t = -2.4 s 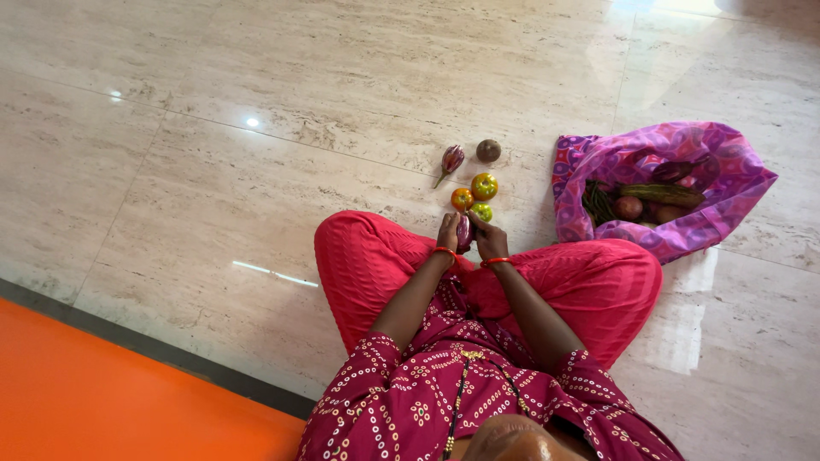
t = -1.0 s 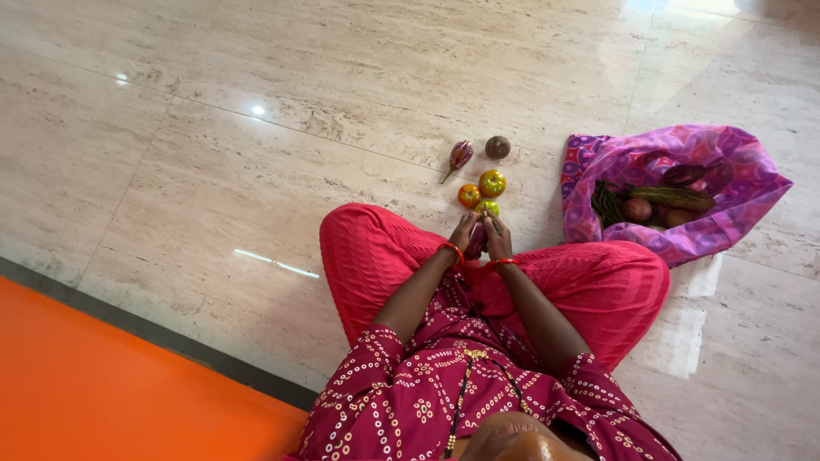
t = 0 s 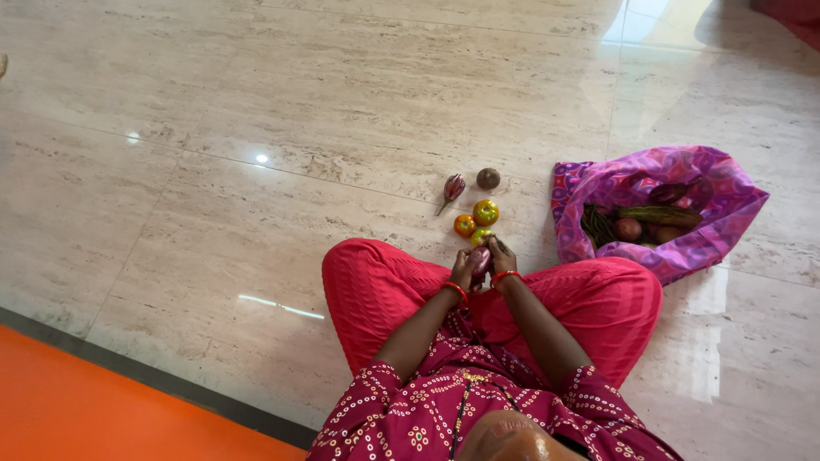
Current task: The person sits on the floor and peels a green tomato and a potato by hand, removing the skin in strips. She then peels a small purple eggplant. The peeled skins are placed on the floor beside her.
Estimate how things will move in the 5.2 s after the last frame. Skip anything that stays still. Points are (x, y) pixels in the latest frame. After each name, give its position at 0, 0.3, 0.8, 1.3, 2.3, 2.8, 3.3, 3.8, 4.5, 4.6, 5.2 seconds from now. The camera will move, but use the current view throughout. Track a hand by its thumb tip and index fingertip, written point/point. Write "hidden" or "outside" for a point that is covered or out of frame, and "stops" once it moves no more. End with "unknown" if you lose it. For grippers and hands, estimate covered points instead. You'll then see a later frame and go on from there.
small purple striped eggplant: (479, 261) (471, 258) (482, 263) (472, 254) (475, 265) (463, 245) (477, 255) (453, 237) (469, 261) (467, 261) (445, 246)
small green scrub pad: (488, 241) (490, 239) (498, 247) (481, 242) (476, 248) (473, 251) (480, 237) (458, 260) hidden hidden hidden
left hand: (481, 248)/(480, 248) (462, 239)/(479, 254) (473, 245)/(480, 249) (462, 240)/(468, 233) (473, 237)/(475, 238) (449, 229)/(472, 231) (468, 239)/(476, 239) (438, 228)/(444, 222) (472, 240)/(474, 236) (470, 238)/(471, 233) (426, 227)/(440, 232)
right hand: (492, 235)/(484, 232) (487, 237)/(485, 231) (495, 234)/(494, 235) (478, 243)/(479, 228) (479, 252)/(475, 239) (484, 255)/(475, 240) (485, 241)/(478, 228) (467, 275)/(450, 264) (475, 256)/(473, 236) (472, 260)/(471, 237) (459, 277)/(457, 252)

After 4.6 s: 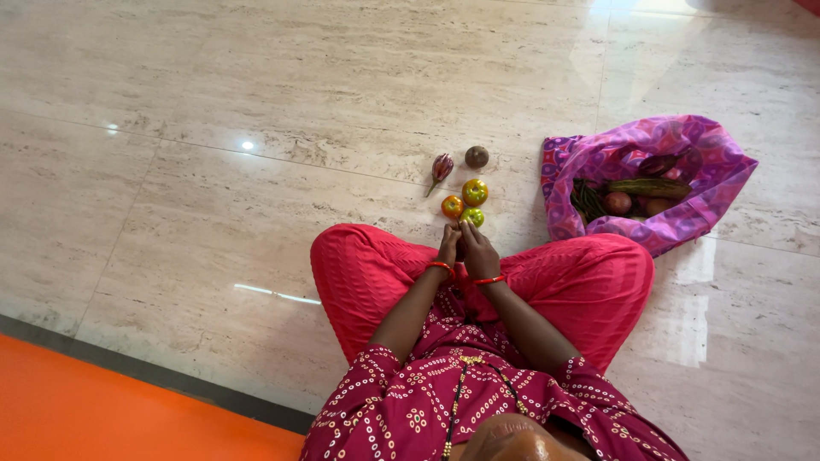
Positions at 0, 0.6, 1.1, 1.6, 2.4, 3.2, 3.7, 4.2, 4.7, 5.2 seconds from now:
small purple striped eggplant: (460, 245) (437, 230) (465, 232) (462, 236) (443, 226) (461, 229) (460, 230) (464, 237) (466, 244) (444, 231)
left hand: (462, 221)/(464, 216) (417, 212)/(432, 216) (477, 223)/(466, 216) (460, 216)/(462, 213) (426, 213)/(449, 213) (470, 225)/(460, 217) (468, 225)/(464, 215) (457, 223)/(463, 215) (462, 222)/(472, 221) (423, 216)/(445, 216)
right hand: (465, 244)/(463, 220) (452, 261)/(450, 236) (479, 229)/(472, 212) (473, 233)/(467, 214) (467, 240)/(456, 222) (477, 229)/(475, 217) (475, 233)/(468, 218) (474, 237)/(471, 227) (474, 233)/(471, 216) (457, 253)/(444, 235)

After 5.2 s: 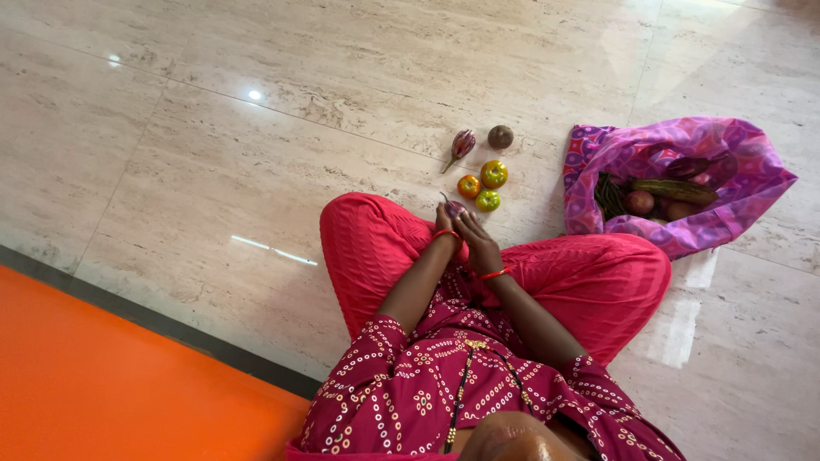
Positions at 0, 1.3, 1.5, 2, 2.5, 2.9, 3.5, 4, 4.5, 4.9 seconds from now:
small purple striped eggplant: (456, 213) (462, 220) (478, 223) (480, 238) (467, 227) (491, 227) (491, 218) (487, 217) (482, 223) (495, 205)
small green scrub pad: hidden hidden hidden (494, 229) (500, 221) (504, 216) (510, 208) (510, 210) stops
left hand: (436, 196)/(459, 197) (448, 211)/(460, 206) (467, 216)/(467, 209) (476, 220)/(478, 213) (459, 207)/(478, 205) (476, 232)/(481, 206) (484, 229)/(480, 227) (485, 227)/(485, 238) (484, 225)/(481, 241) (474, 216)/(483, 229)
right hand: (468, 237)/(457, 217) (479, 238)/(470, 218) (489, 230)/(490, 209) (491, 225)/(485, 215) (456, 239)/(470, 208) (498, 214)/(491, 215) (508, 199)/(508, 202) (494, 209)/(493, 196) (476, 218)/(479, 215) (515, 197)/(495, 197)

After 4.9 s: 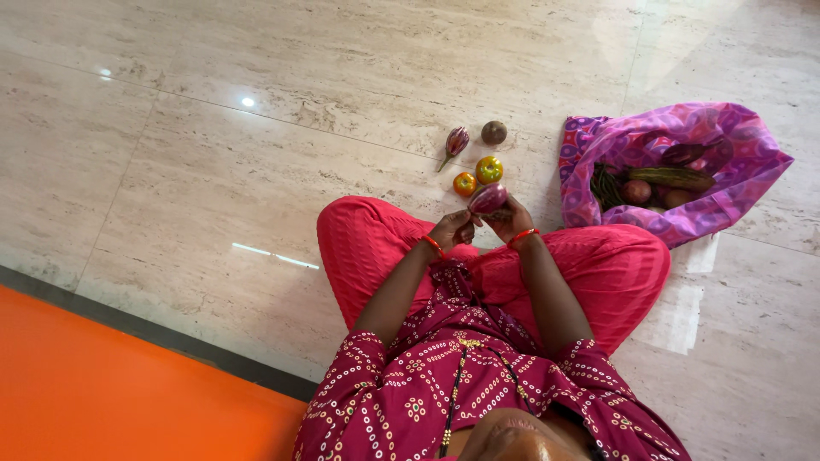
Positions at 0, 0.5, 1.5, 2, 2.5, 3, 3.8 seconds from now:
small purple striped eggplant: (488, 200) (489, 205) (481, 198) (469, 191) (479, 205) (487, 214) (482, 216)
left hand: (468, 212)/(478, 225) (478, 217)/(479, 228) (469, 221)/(474, 225) (460, 215)/(469, 222) (466, 225)/(471, 237) (473, 236)/(477, 234) (470, 235)/(467, 230)
right hand: (508, 191)/(489, 191) (505, 197)/(507, 181) (483, 215)/(475, 200) (518, 202)/(524, 190) (492, 208)/(491, 195) (505, 211)/(511, 191) (506, 215)/(499, 200)

